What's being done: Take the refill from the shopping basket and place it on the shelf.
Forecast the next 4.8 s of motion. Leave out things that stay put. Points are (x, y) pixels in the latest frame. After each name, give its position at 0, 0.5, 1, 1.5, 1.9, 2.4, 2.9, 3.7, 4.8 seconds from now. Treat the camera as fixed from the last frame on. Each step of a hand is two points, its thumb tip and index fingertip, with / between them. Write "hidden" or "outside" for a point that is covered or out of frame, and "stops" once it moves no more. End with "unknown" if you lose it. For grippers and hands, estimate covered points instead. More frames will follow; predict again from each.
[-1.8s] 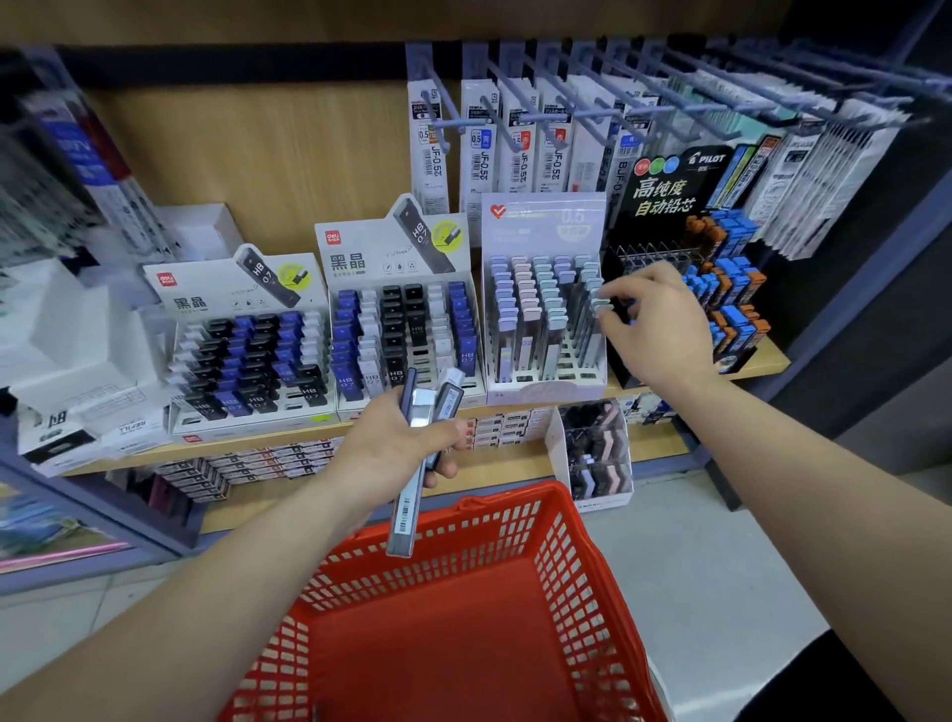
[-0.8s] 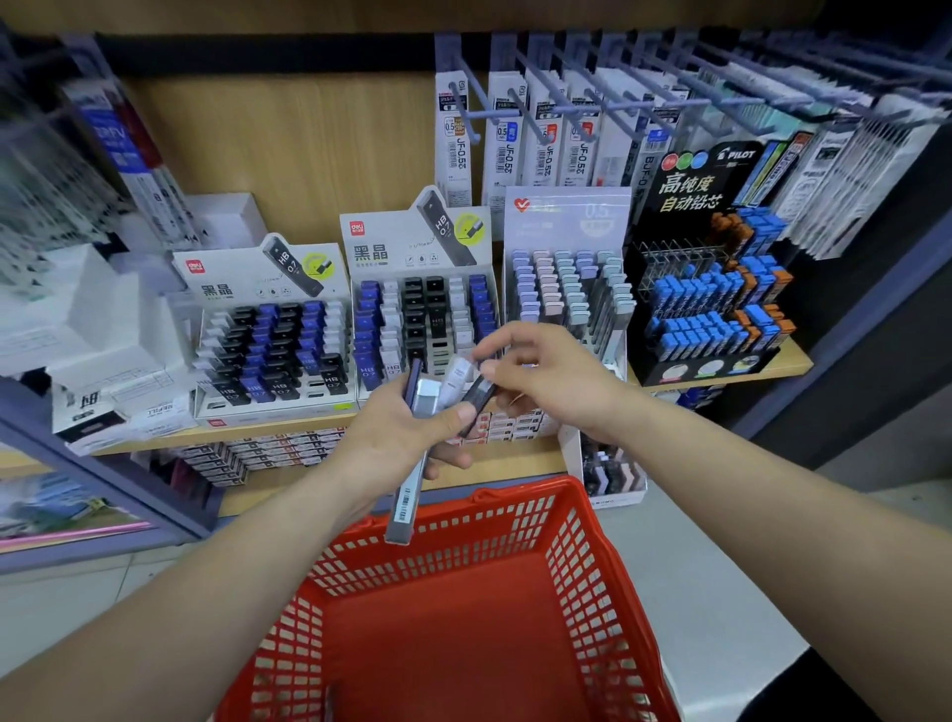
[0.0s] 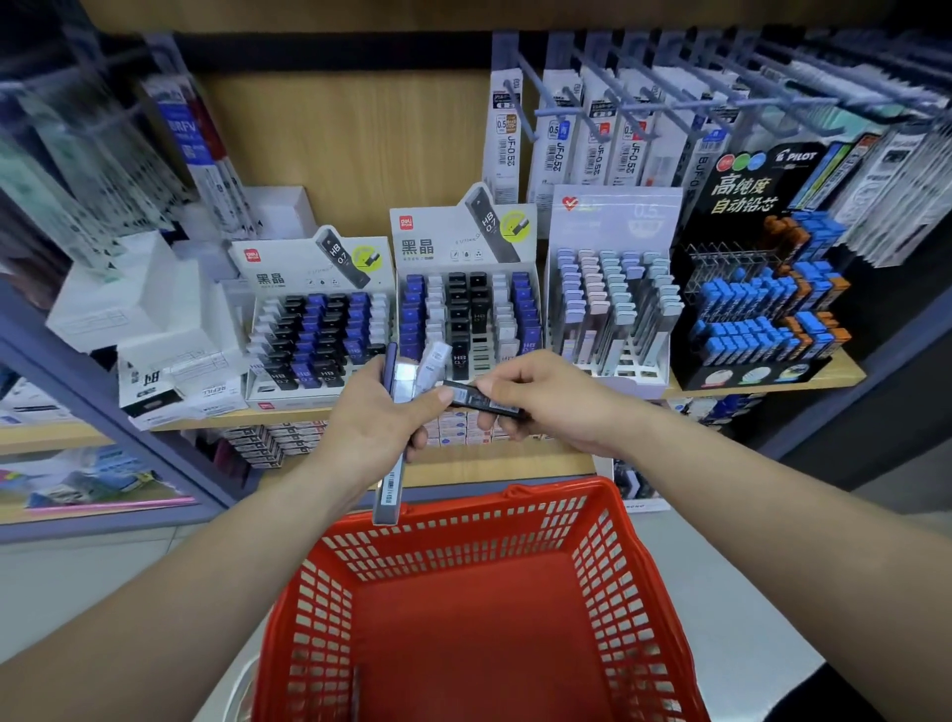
black lead refill case: (483, 402) (436, 417) (368, 362) (370, 367) (372, 367) (378, 360) stops
white lead refill case: (431, 369) (384, 379) (289, 388) (261, 388) (266, 388) (315, 425) (412, 425) (441, 412) (547, 330)
long light-blue lead refill tube: (396, 447) (345, 461) (249, 471) (224, 474) (229, 472) (271, 507) (326, 487) (357, 467) (393, 443)
dark blue lead refill case: (390, 368) (337, 381) (239, 390) (213, 389) (219, 389) (280, 419) (331, 404) (357, 388) (399, 384)
left hand: (448, 387)/(425, 383) (398, 398)/(381, 395) (299, 406)/(289, 406) (271, 411)/(262, 414) (279, 411)/(265, 412) (331, 447)/(320, 444) (386, 429)/(370, 423) (413, 424)/(395, 404) (437, 391)/(432, 405)
right hand: (480, 383)/(469, 408) (425, 408)/(422, 399) (371, 339)/(372, 330) (347, 355)/(347, 347) (349, 352)/(345, 351) (322, 406)/(318, 417) (445, 408)/(444, 419) (461, 431)/(463, 398) (565, 289)/(558, 280)

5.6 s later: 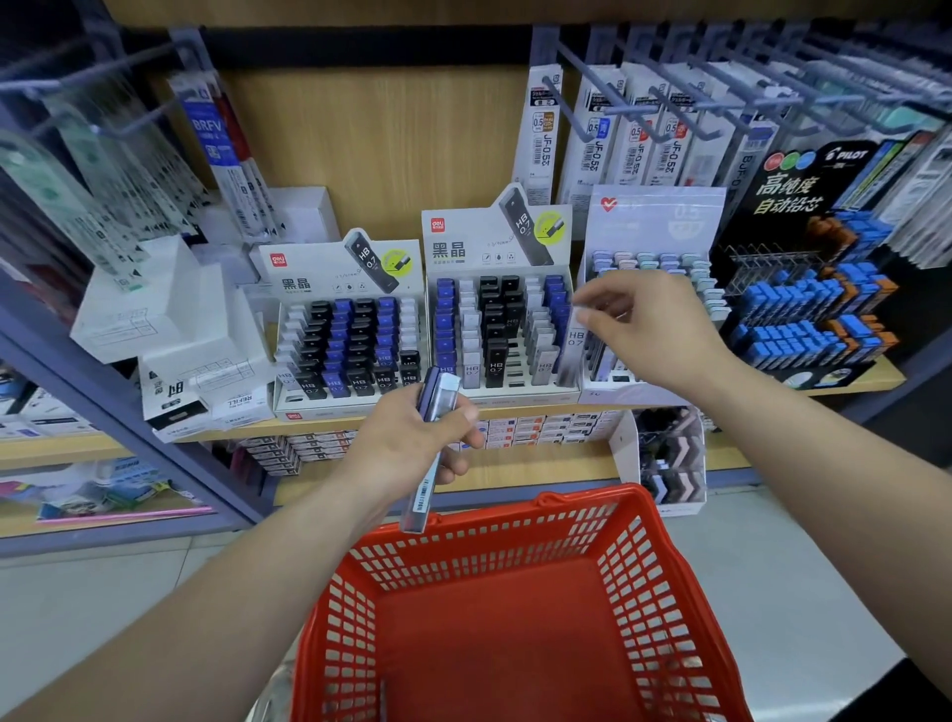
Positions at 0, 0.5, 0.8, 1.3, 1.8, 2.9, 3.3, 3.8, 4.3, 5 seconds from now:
white lead refill case: (573, 345) (535, 302) (526, 318) (576, 342) (572, 277) (580, 356) (573, 363) (571, 361) hidden hidden
long light-blue lead refill tube: (431, 453) (422, 441) (426, 439) (436, 445) (449, 440) (462, 444) (459, 445) (460, 444) (495, 425) (552, 401)
dark blue lead refill case: (428, 393) (422, 387) (425, 385) (435, 391) (445, 389) (455, 391) (451, 391) (452, 391) (468, 401) (466, 407)
left hand: (472, 405)/(470, 413) (465, 398)/(458, 403) (470, 397)/(459, 400) (482, 403)/(468, 402) (492, 400)/(481, 400) (510, 409)/(487, 410) (505, 408)/(474, 403) (507, 412)/(481, 408) (525, 422)/(505, 412) (518, 433)/(492, 428)
right hand: (581, 311)/(572, 305) (553, 274)/(547, 269) (536, 294)/(529, 289) (593, 314)/(589, 307) (596, 240)/(591, 234) (593, 342)/(586, 335) (586, 350)/(580, 343) (573, 344)/(568, 342) (525, 384)/(527, 387) (556, 374)/(564, 368)

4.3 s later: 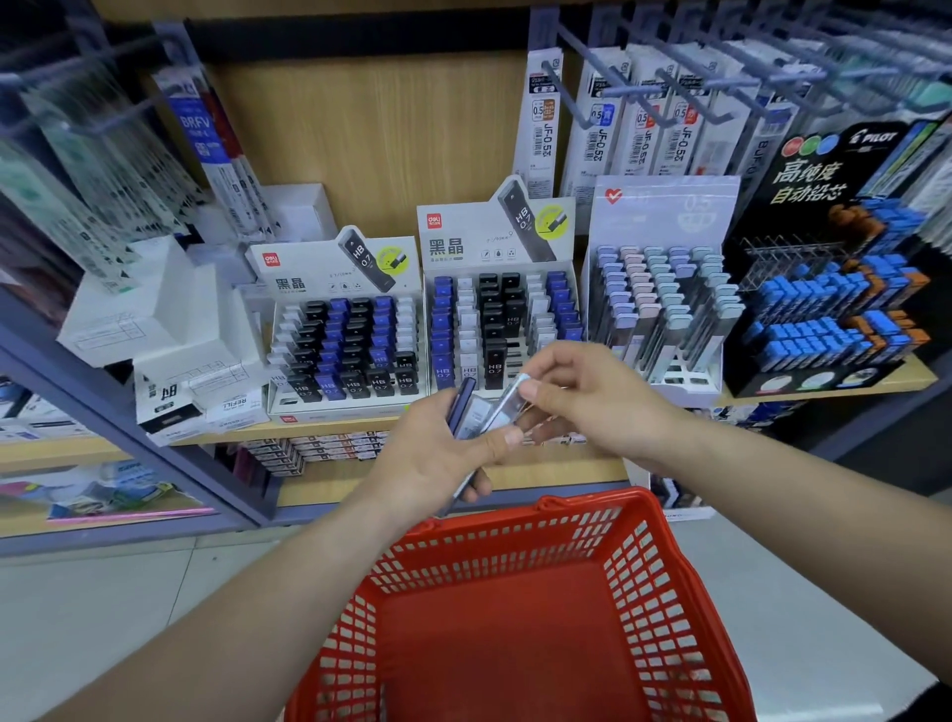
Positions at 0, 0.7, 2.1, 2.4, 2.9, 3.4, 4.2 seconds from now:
long light-blue lead refill tube: (488, 432) (546, 405) (754, 350) (755, 350) (754, 350) (723, 352) (723, 349)
white lead refill case: (473, 418) (470, 426) (575, 428) (576, 425) (578, 422) (582, 414) (607, 431)
dark blue lead refill case: (461, 405) (459, 412) (552, 417) (553, 415) (555, 416) (548, 408) (568, 418)
left hand: (521, 428)/(501, 417) (514, 439)/(487, 433) (589, 432)/(585, 435) (586, 434)/(581, 432) (586, 431)/(585, 422) (589, 425)/(572, 409) (619, 438)/(607, 423)
right hand: (522, 387)/(524, 390) (553, 376)/(562, 370) (792, 323)/(798, 319) (787, 325)/(785, 313) (787, 325)/(786, 315) (746, 323)/(739, 316) (609, 395)/(618, 406)

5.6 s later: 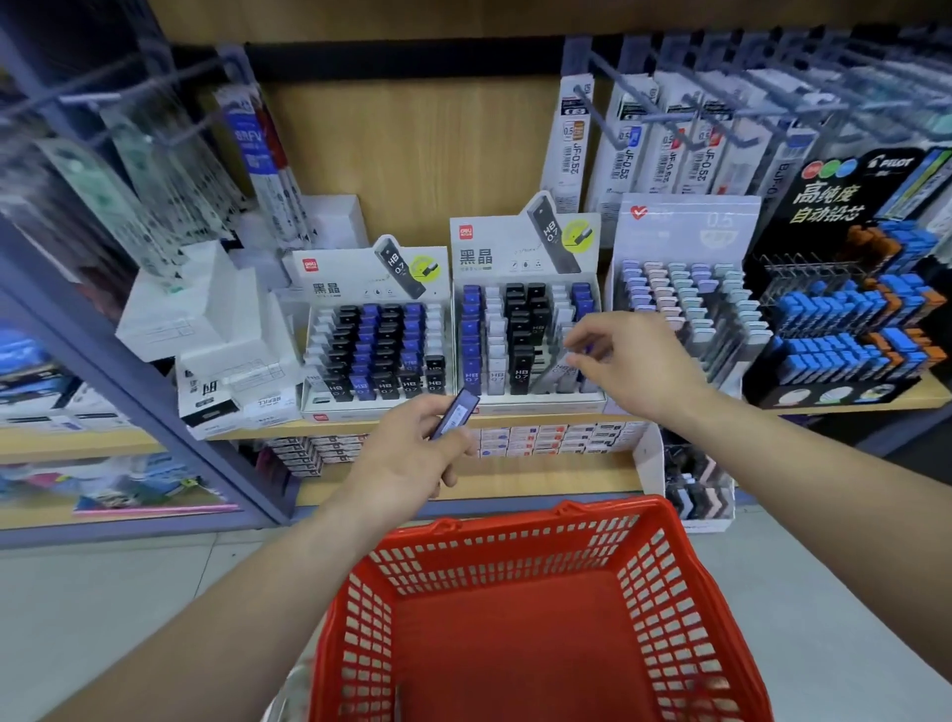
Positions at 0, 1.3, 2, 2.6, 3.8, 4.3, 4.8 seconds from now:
white lead refill case: hidden hidden hidden (607, 366) (545, 339) stops
dark blue lead refill case: (455, 415) (508, 442) (561, 437) (662, 370) (601, 366) stops
left hand: (466, 426)/(472, 407) (506, 462)/(491, 443) (557, 428)/(558, 414) (610, 370)/(609, 343) (541, 331)/(535, 317) (551, 332)/(549, 326) (542, 335)/(542, 333)
right hand: (569, 356)/(563, 347) (540, 442)/(538, 426) (561, 398)/(553, 379) (678, 347)/(688, 342) (605, 355)/(601, 350) (603, 351)/(593, 344) (604, 352)/(593, 344)

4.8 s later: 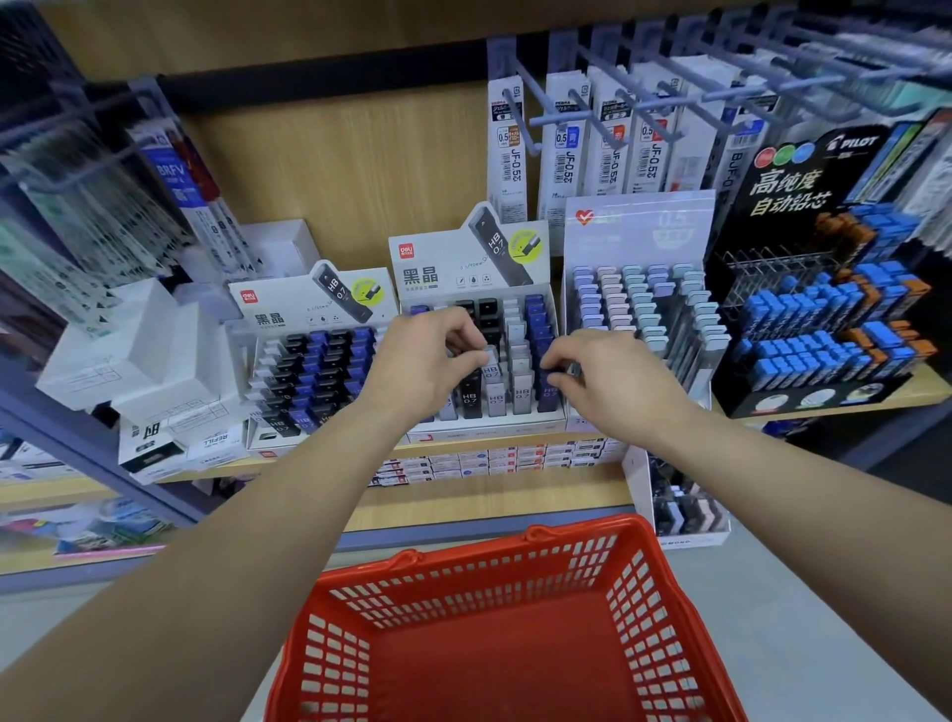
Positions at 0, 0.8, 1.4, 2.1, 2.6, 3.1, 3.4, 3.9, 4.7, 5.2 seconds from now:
red shopping basket: (498, 633) (498, 633) (512, 698) (550, 662) (547, 662) (545, 659) (543, 660) (537, 666) stops
white lead refill case: hidden hidden hidden hidden hidden hidden hidden hidden (365, 627) (382, 606)
translucent white lead refill case: hidden hidden hidden hidden hidden hidden hidden hidden (381, 608) (464, 529)
bunch of long lead refill tubes: hidden hidden outside outside outside (420, 699) (416, 668) (406, 669) (411, 718) outside
left hand: (485, 355)/(481, 355) (476, 346)/(484, 348) outside/(264, 686) (312, 709)/(298, 641) (323, 688)/(302, 636) (326, 681)/(309, 632) (326, 681)/(310, 629) (324, 682)/(309, 629) (356, 619)/(346, 596) (357, 625)/(316, 623)
right hand: (552, 370)/(542, 362) (543, 368)/(534, 352) (473, 721)/(478, 653) outside outside (426, 713)/(432, 707) (396, 701)/(421, 692) (390, 715)/(400, 710) (365, 644)/(376, 683) (430, 585)/(467, 608)

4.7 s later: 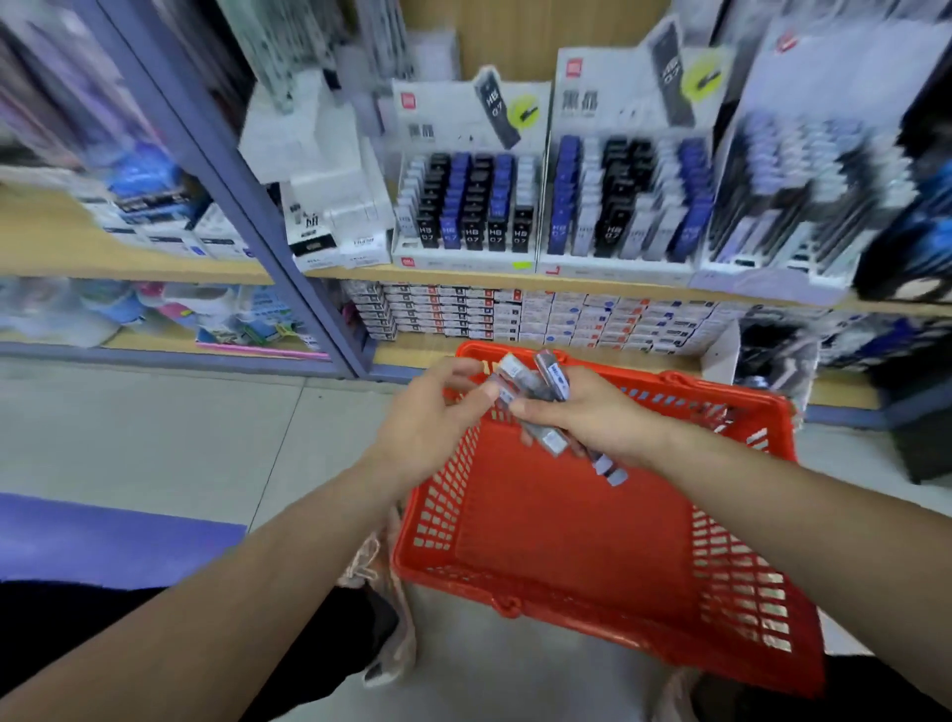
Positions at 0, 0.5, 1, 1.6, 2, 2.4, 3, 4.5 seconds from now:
white lead refill case: (506, 393) (574, 331) (624, 325) (601, 335) (614, 169) (639, 163) (627, 190) hidden
translucent white lead refill case: (524, 378) (657, 283) (673, 228) (651, 257) (723, 214) (738, 213) (727, 218) (696, 180)
bunch of long lead refill tubes: (580, 420) (783, 381) (773, 290) (743, 296) (816, 203) (818, 198) (800, 200) (858, 169)
left hand: (499, 386)/(486, 374) (554, 342)/(532, 327) (636, 357)/(622, 303) (600, 295)/(592, 268) (605, 143)/(597, 117) (640, 146)/(643, 124) (630, 186)/(636, 167) (670, 162)/(671, 167)
right hand: (507, 403)/(515, 428) (619, 322)/(641, 350) (630, 277)/(644, 269) (628, 294)/(630, 301) (707, 251)/(719, 255) (726, 250)/(738, 253) (721, 254)/(732, 253) (732, 184)/(739, 218)

